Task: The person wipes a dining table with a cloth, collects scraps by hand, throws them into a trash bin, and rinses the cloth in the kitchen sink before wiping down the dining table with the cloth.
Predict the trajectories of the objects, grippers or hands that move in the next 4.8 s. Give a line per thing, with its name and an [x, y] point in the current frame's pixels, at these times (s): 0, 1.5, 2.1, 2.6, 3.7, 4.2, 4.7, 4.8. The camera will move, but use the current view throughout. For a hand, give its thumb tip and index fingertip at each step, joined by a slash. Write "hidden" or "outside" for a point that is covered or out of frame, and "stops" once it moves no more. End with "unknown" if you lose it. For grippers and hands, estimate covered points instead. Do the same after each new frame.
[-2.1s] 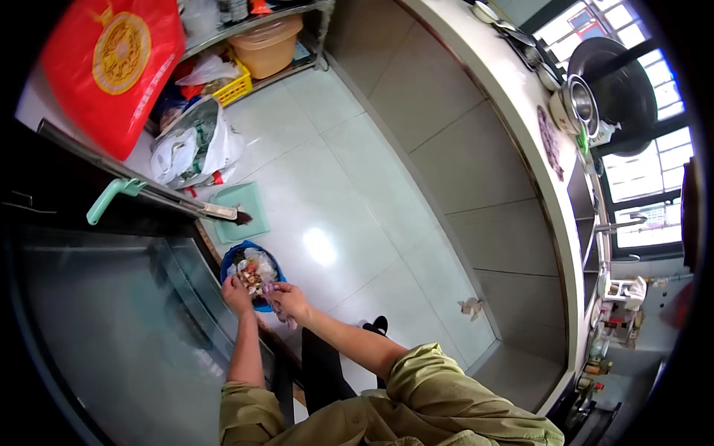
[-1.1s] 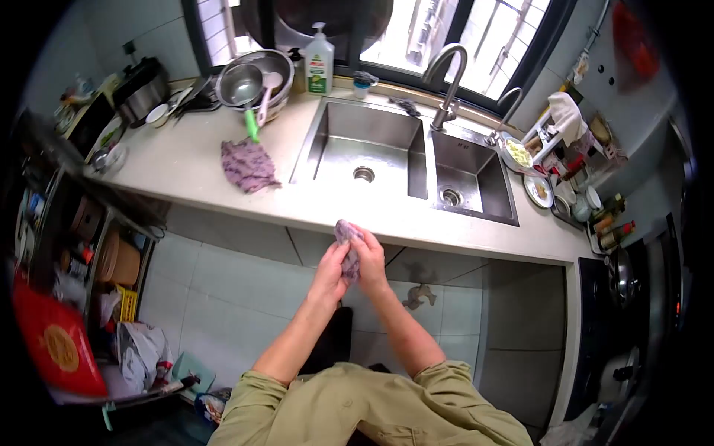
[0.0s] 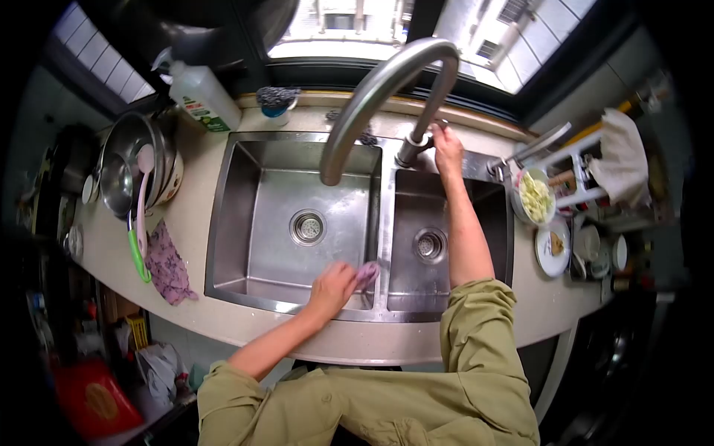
small purple patterned cloth: [365, 274] [325, 220] [324, 243] [323, 256] [328, 245] [326, 241] [330, 254] [330, 257]
left hand: [359, 285]/[354, 281] [318, 220]/[320, 216] [316, 219]/[313, 219] [312, 225]/[317, 216] [324, 215]/[325, 207] [322, 224]/[329, 223] [323, 231]/[337, 237] [329, 241]/[336, 241]
right hand: [434, 126]/[431, 131] [345, 202]/[320, 209] [346, 218]/[311, 223] [339, 227]/[316, 216] [328, 238]/[326, 219] [316, 243]/[322, 241] [327, 225]/[323, 217] [323, 230]/[322, 215]

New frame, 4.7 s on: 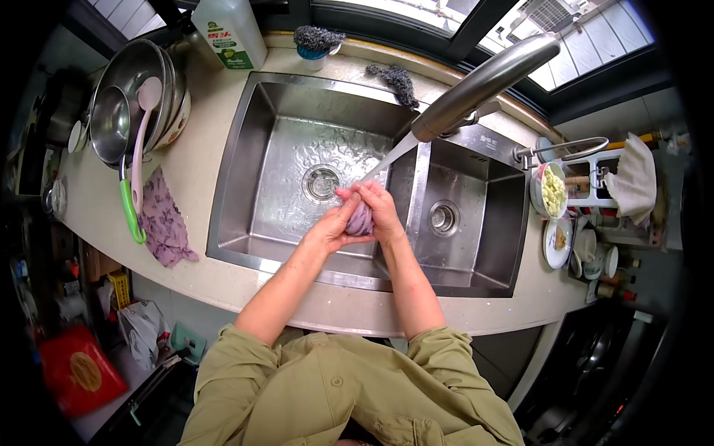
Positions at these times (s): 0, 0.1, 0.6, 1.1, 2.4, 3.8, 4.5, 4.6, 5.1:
small purple patterned cloth: [358, 217] [357, 220] [355, 217] [363, 189] [352, 196] [356, 217] [409, 202] [414, 157] [379, 184]
left hand: [357, 192]/[364, 200] [361, 203]/[362, 204] [366, 225]/[356, 225] [364, 196]/[356, 180] [337, 195]/[337, 190] [371, 231]/[366, 222] [402, 209]/[409, 199] [409, 167]/[416, 157] [384, 175]/[381, 169]
right hand: [360, 185]/[353, 177] [356, 190]/[352, 174] [350, 187]/[344, 187] [371, 174]/[368, 171] [351, 204]/[354, 193] [360, 186]/[353, 198] [417, 206]/[416, 199] [423, 164]/[423, 160] [489, 140]/[496, 132]

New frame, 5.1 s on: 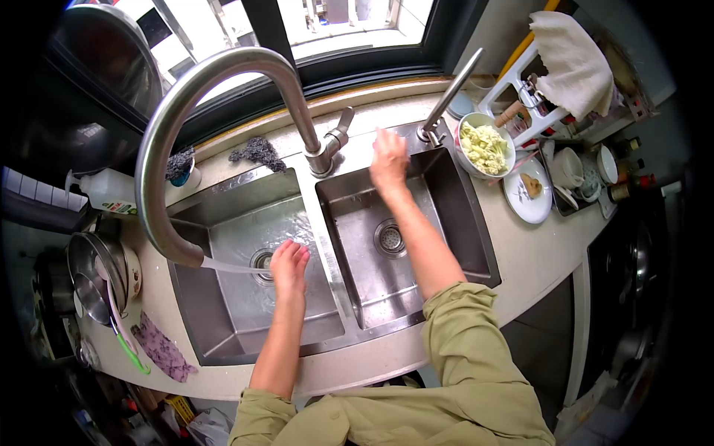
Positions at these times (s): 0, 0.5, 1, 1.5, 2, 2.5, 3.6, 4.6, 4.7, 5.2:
small purple patterned cloth: [295, 252] [260, 281] [274, 285] [292, 296] [299, 290] [248, 295] [75, 216] [143, 372] [168, 400] outside
left hand: [292, 243]/[291, 237] [256, 264]/[262, 260] [267, 274]/[254, 264] [312, 308]/[300, 283] [310, 298]/[295, 290] [245, 293]/[251, 287] [77, 218]/[71, 200] [146, 395]/[131, 366] [174, 417]/[159, 394] outside
right hand: [374, 146]/[377, 132] [264, 281]/[260, 270] [268, 272]/[264, 256] [277, 278]/[270, 269] [294, 268]/[288, 270] [333, 123]/[335, 118] [75, 191]/[60, 190] [128, 348]/[134, 349] [151, 381]/[156, 383] outside

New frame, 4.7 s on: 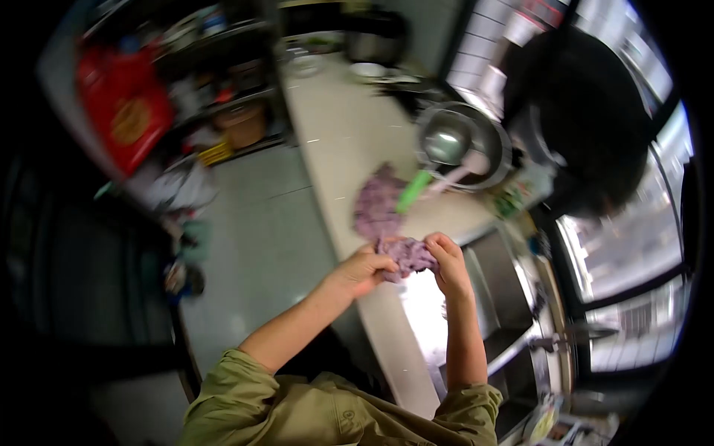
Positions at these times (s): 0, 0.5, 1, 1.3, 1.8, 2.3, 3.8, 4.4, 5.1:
small purple patterned cloth: [406, 255] [185, 358] [113, 419] [96, 427] hidden hidden hidden [33, 300] [29, 304]
left hand: [394, 265]/[405, 240] [177, 369]/[179, 348] [112, 427]/[107, 414] [98, 435]/[93, 423] unknown
right hand: [430, 240]/[423, 243] [190, 348]/[188, 345] [103, 400]/[109, 406] [84, 409]/[89, 416] unknown

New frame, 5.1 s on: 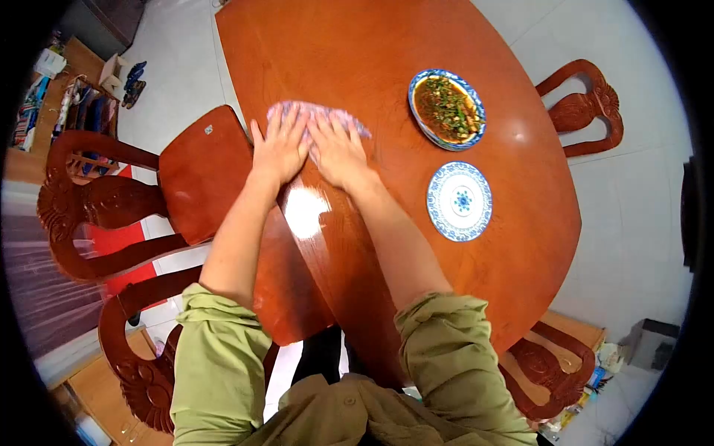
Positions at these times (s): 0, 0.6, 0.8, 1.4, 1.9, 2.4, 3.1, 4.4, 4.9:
small purple patterned cloth: [316, 120] [381, 193] [419, 292] [493, 346] [451, 363] [517, 268] [530, 296] [568, 248] [501, 303]
left hand: [309, 141]/[303, 115] [376, 218]/[377, 188] [410, 310]/[416, 284] [480, 356]/[492, 340] [434, 372]/[447, 355] [507, 280]/[513, 257] [520, 311]/[529, 291] [560, 259]/[568, 244] [484, 324]/[497, 303]
right hand: [312, 148]/[313, 121] [379, 232]/[385, 202] [412, 322]/[422, 299] [478, 362]/[493, 346] [436, 380]/[455, 366] [511, 288]/[519, 269] [518, 316]/[530, 298] [558, 266]/[568, 251] [488, 330]/[505, 301]

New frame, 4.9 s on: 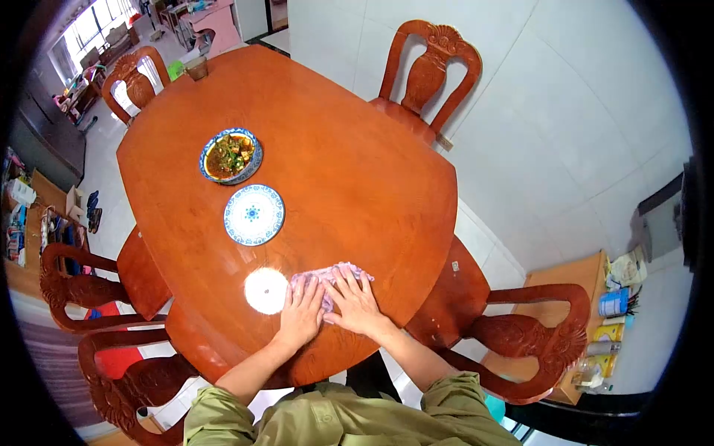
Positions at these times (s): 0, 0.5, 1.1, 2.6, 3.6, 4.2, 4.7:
small purple patterned cloth: [329, 283] [303, 155] [401, 154] [210, 343] [49, 347] [25, 262] [40, 212]
left hand: [323, 309]/[322, 284] [299, 176]/[294, 157] [401, 167]/[399, 150] [216, 348]/[218, 341] [46, 350]/[45, 335] [22, 264]/[24, 256] [37, 215]/[42, 209]
right hand: [328, 313]/[329, 279] [306, 177]/[299, 153] [405, 172]/[407, 151] [209, 356]/[202, 346] [55, 353]/[43, 334] [26, 256]/[26, 253] [40, 212]/[43, 212]

